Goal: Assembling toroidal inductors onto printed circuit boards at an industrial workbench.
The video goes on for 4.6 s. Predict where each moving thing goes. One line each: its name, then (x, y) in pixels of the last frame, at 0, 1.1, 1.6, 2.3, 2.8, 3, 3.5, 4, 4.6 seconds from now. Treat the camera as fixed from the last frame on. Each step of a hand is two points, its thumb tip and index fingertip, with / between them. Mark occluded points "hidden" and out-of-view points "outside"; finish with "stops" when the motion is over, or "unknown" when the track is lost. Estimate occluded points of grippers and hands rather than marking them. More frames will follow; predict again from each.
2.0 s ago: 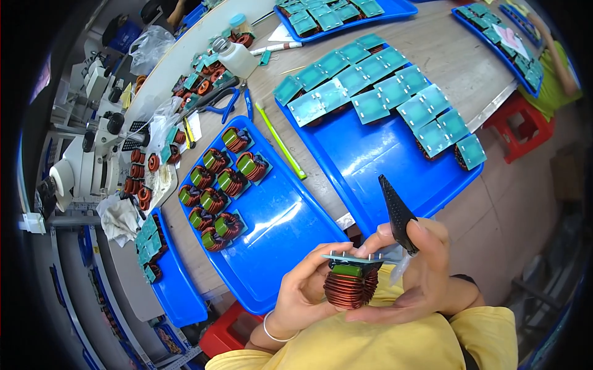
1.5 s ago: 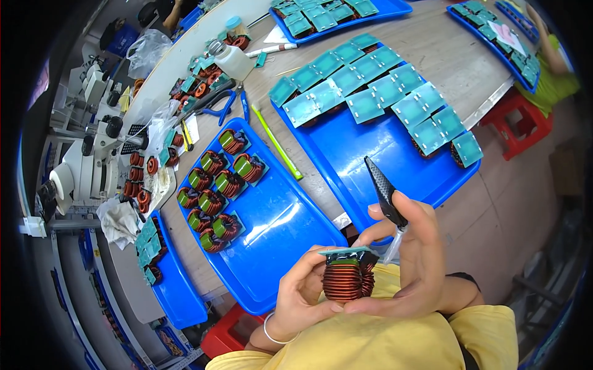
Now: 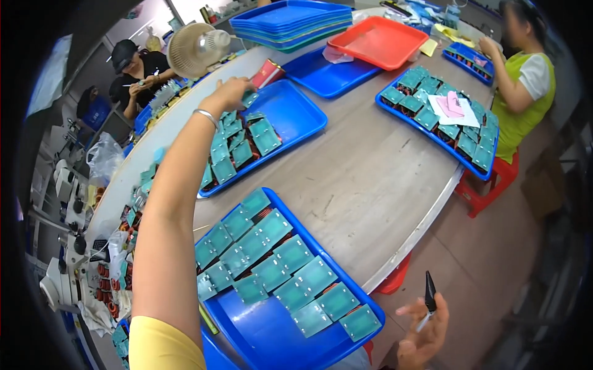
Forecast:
black pointed tool: (430, 292) (401, 341) outside (392, 298) (352, 341) (326, 342) (256, 357) outside (179, 363)
copper toroidal inductor on green board: (248, 98) (232, 122) stops
copper toroidal inductor on green board: (359, 324) (359, 324) (359, 324) (366, 326) outside outside outside outside outside
left hand: (239, 111)/(254, 93) (151, 224)/(153, 189) (109, 316)/(94, 283) (86, 344)/(66, 318) (93, 340)/(75, 316) (88, 337)/(73, 315) (84, 341)/(72, 324) unknown
right hand: (399, 343)/(432, 292) outside/(417, 332) outside (363, 324)/(394, 303) outside/(362, 344) outside/(340, 343) outside/(272, 346) outside/(178, 368) outside/(190, 353)

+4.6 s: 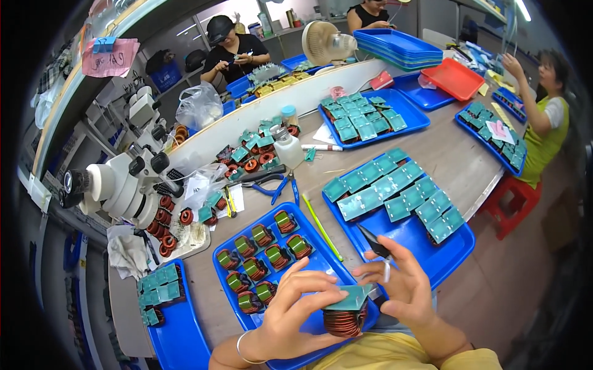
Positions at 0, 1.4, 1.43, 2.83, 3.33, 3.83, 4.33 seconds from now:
black pointed tool: (373, 241) (384, 244) (384, 246) (387, 267) (398, 255) (394, 261) (395, 260)
left hand: (354, 332)/(348, 294) (346, 323)/(339, 272) (346, 323)/(340, 273) (334, 291)/(350, 269) (284, 266)/(319, 252) (355, 321)/(352, 274) (353, 335)/(346, 283)
right hand: (374, 312)/(379, 236) (350, 323)/(391, 241) (349, 323)/(389, 244) (347, 314)/(385, 275) (351, 324)/(396, 256) (350, 321)/(396, 263) (348, 333)/(399, 260)

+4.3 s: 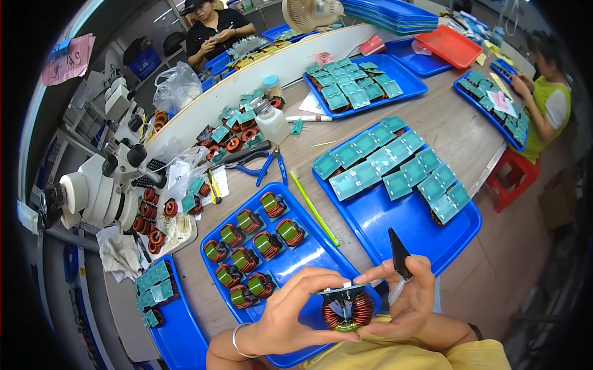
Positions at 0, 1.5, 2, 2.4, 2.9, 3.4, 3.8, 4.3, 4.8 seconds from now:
black pointed tool: (399, 253) (392, 255) (406, 260) (410, 256) (413, 256) (400, 251) (396, 248) (392, 255) (391, 271)
copper toroidal inductor on green board: (347, 306) (348, 302) (353, 301) (356, 303) (363, 305) (358, 300) (359, 295) (353, 296) (348, 302)
left hand: (354, 337)/(343, 282) (345, 332)/(338, 275) (350, 330)/(329, 266) (349, 334)/(340, 270) (353, 332)/(349, 277) (349, 317)/(349, 277) (342, 306)/(350, 271) (337, 299)/(352, 271) (339, 301)/(348, 275)
right hand: (348, 335)/(406, 257) (355, 321)/(390, 259) (360, 321)/(408, 261) (359, 327)/(417, 258) (356, 331)/(421, 257) (355, 334)/(403, 262) (359, 321)/(399, 253) (353, 318)/(399, 259) (345, 327)/(398, 275)

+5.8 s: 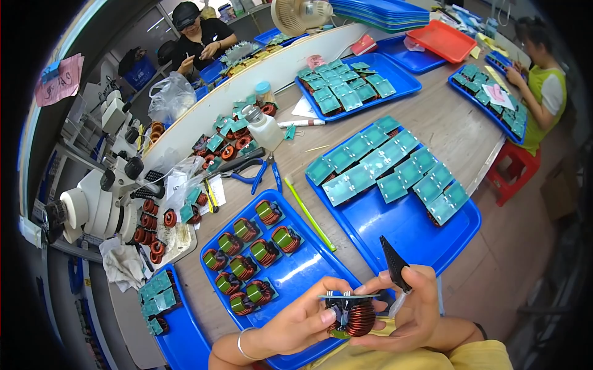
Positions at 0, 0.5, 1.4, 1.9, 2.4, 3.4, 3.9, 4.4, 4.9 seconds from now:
black pointed tool: (395, 264) (388, 280) hidden hidden (445, 190) (445, 186) (439, 187) (433, 190) (429, 192)
copper toroidal inductor on green board: (349, 314) (351, 312) (174, 332) (166, 319) (164, 320) (170, 318) (170, 318) (171, 319) hidden
copper toroidal inductor on green board: (440, 211) (440, 211) (442, 215) (443, 211) (443, 213) (443, 216) (440, 219) (437, 218) (450, 229)
left hand: (332, 311)/(353, 289) (326, 308)/(350, 291) (179, 329)/(163, 328) (174, 324)/(155, 319) (174, 328)/(157, 321) (175, 327)/(165, 315) (170, 326)/(164, 317) (169, 324)/(164, 317) (179, 324)/(164, 318)
right hand: (347, 340)/(391, 273) (351, 341)/(383, 292) (436, 216)/(457, 189) (450, 221)/(455, 190) (448, 218)/(449, 193) (447, 218)/(450, 193) (450, 223)/(447, 195) (449, 223)/(442, 196) (456, 233)/(446, 202)

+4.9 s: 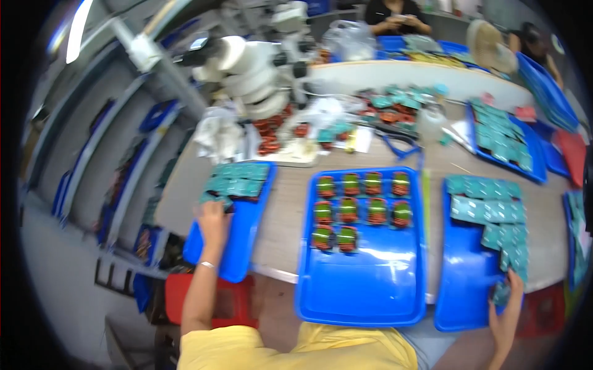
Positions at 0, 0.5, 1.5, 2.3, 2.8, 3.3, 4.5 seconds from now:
black pointed tool: (506, 256) (506, 252) (474, 244) (456, 271) (458, 279) (468, 282) (456, 279)
copper toroidal inductor on green board: (500, 294) (485, 285) (424, 285) (415, 294) (415, 296) (415, 297) (419, 292)
left hand: (227, 217)/(220, 203) (269, 202)/(261, 176) (407, 308)/(433, 271) (401, 319)/(427, 274) (396, 322)/(429, 276) (388, 324)/(424, 275) (397, 319)/(434, 272)
right hand: (497, 304)/(510, 273) (473, 299)/(510, 255) (431, 299)/(481, 242) (400, 320)/(461, 271) (403, 318)/(459, 280) (402, 321)/(469, 283) (404, 321)/(459, 282)

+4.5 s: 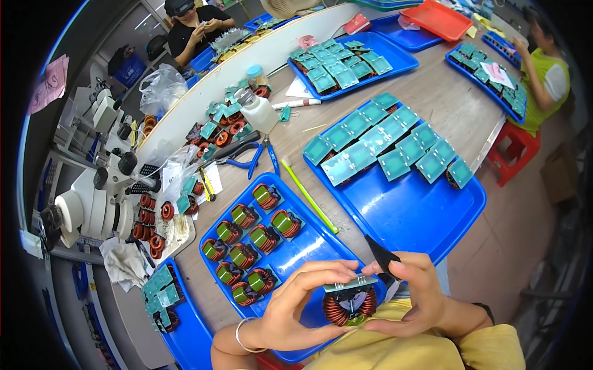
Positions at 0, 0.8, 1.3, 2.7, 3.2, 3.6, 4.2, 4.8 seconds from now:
black pointed tool: (383, 256) (392, 255) (400, 260) (403, 255) (405, 244) (362, 274) (466, 154) (476, 156)
copper toroidal inductor on green board: (349, 300) (357, 294) (359, 293) (363, 288) (372, 290) (363, 298) (311, 299) (177, 316)
left hand: (353, 330)/(347, 276) (352, 325)/(344, 273) (352, 321)/(347, 278) (352, 319)/(344, 270) (353, 324)/(352, 263) (340, 315)/(359, 268) (330, 321)/(331, 252) (192, 320)/(176, 305)
right hand: (363, 324)/(383, 267) (365, 319)/(390, 263) (364, 318)/(396, 271) (362, 321)/(398, 268) (359, 318)/(415, 248) (343, 328)/(372, 287) (450, 196)/(469, 161) (465, 187)/(477, 160)

